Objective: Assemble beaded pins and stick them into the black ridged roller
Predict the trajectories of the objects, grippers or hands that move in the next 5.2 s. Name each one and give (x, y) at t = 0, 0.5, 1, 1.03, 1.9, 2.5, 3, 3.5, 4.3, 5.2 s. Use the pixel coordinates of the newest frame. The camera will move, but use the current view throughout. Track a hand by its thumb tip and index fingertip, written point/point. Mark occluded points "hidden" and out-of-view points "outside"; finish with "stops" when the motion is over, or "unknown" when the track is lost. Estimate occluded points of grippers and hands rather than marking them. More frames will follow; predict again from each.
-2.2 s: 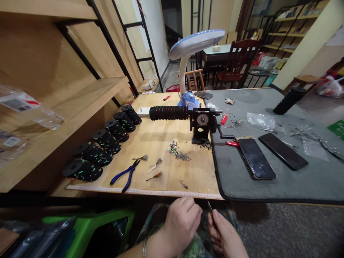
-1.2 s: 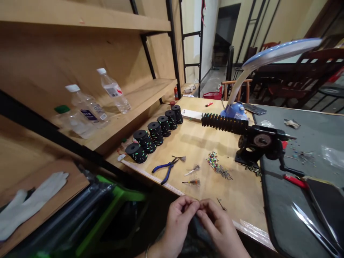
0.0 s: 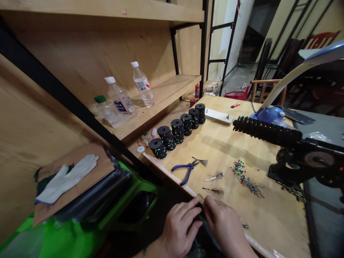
left hand: (198, 221)/(203, 211) (199, 220)/(204, 201) (200, 216)/(203, 202) (200, 216)/(203, 203) (202, 216)/(203, 204) (202, 217)/(202, 202) (201, 216)/(202, 203) (201, 216)/(203, 203) (230, 236)/(235, 220) (235, 229)/(227, 236)
right hand: (209, 206)/(205, 209) (212, 208)/(210, 215) (236, 224)/(236, 235) (237, 225)/(237, 236) (245, 231)/(245, 240) (245, 230)/(244, 237) (245, 232)/(243, 240) (242, 232)/(239, 238) (242, 230)/(240, 238) (253, 240)/(254, 252)

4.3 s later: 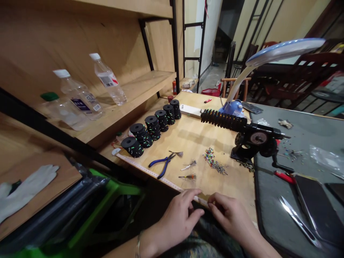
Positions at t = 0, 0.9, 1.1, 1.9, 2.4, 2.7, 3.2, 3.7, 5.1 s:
left hand: (199, 209)/(203, 195) (202, 202)/(197, 209) (203, 205)/(199, 212) (201, 200)/(199, 209) (222, 218)/(222, 202) (216, 205)/(212, 205) (217, 205)/(212, 210) (219, 207)/(213, 213) (217, 206)/(214, 213)
right hand: (209, 202)/(209, 209) (216, 206)/(216, 215) (215, 207)/(212, 214) (235, 215)/(223, 200) (222, 206)/(210, 183) (223, 204)/(215, 194) (221, 202)/(225, 212) (221, 202)/(225, 211) (227, 198)/(231, 209)

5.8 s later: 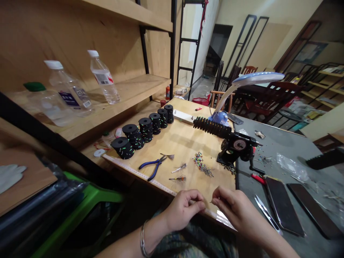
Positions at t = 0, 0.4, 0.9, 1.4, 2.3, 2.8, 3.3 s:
left hand: (207, 204)/(204, 210) (211, 203)/(210, 203) (212, 203)/(211, 208) (207, 203)/(207, 209) (212, 205)/(210, 211) (212, 202)/(207, 207) (213, 186)/(218, 196)
right hand: (212, 197)/(215, 206) (211, 196)/(217, 208) (213, 198)/(218, 210) (215, 198)/(217, 207) (211, 200)/(214, 209) (218, 195)/(219, 205) (222, 189)/(224, 198)

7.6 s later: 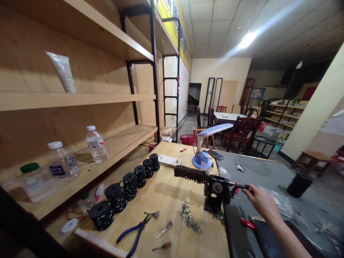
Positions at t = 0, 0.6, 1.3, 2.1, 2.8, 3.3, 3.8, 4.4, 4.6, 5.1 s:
black crank handle: (240, 187) (235, 191) (236, 207) (240, 212) (242, 209) (243, 205) (243, 201) (242, 194) (241, 190) (238, 185)
right hand: (244, 188)/(244, 187) (238, 190)/(237, 192) (242, 209)/(240, 208) (246, 216)/(244, 216) (247, 213)/(247, 214) (248, 208)/(248, 208) (247, 205)/(248, 204) (246, 197)/(247, 197) (244, 192)/(245, 193) (241, 186)/(242, 188)

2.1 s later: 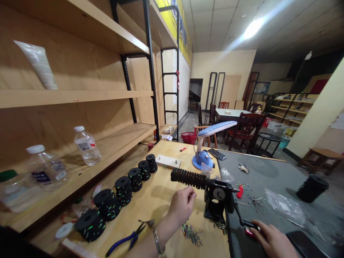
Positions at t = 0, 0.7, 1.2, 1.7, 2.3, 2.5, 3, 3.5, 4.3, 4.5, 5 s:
black crank handle: (245, 223) (248, 220) (249, 215) (249, 211) (247, 203) (247, 198) (243, 191) (240, 189) (239, 189) (242, 189) (238, 188)
left hand: (194, 194)/(195, 201) (195, 194)/(197, 197) (197, 195)/(198, 198) (198, 198)/(197, 196) (196, 194)/(195, 201) (196, 191)/(196, 199) (196, 189)/(196, 196) (196, 187)/(196, 195) (196, 185)/(197, 194) stops
right hand: (251, 226)/(249, 224) (253, 223)/(252, 223) (254, 218)/(254, 217) (253, 215)/(254, 213) (252, 206)/(253, 204) (250, 199)/(251, 199) (246, 192)/(247, 194) (244, 189)/(243, 191) (240, 188)/(242, 192) (245, 192)/(249, 193) (198, 226)/(195, 228)

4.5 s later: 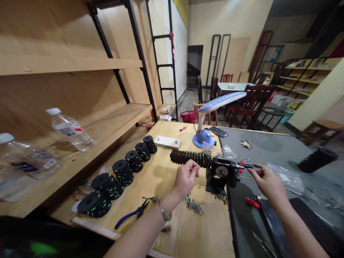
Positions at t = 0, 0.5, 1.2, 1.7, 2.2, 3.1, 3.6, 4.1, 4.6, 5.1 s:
right hand: (250, 168)/(253, 169) (200, 199)/(198, 201) (196, 198)/(195, 200) (198, 199)/(196, 200) (195, 197)/(194, 200) (205, 171)/(203, 171) (202, 168)/(201, 168) (202, 167)/(201, 167) stops

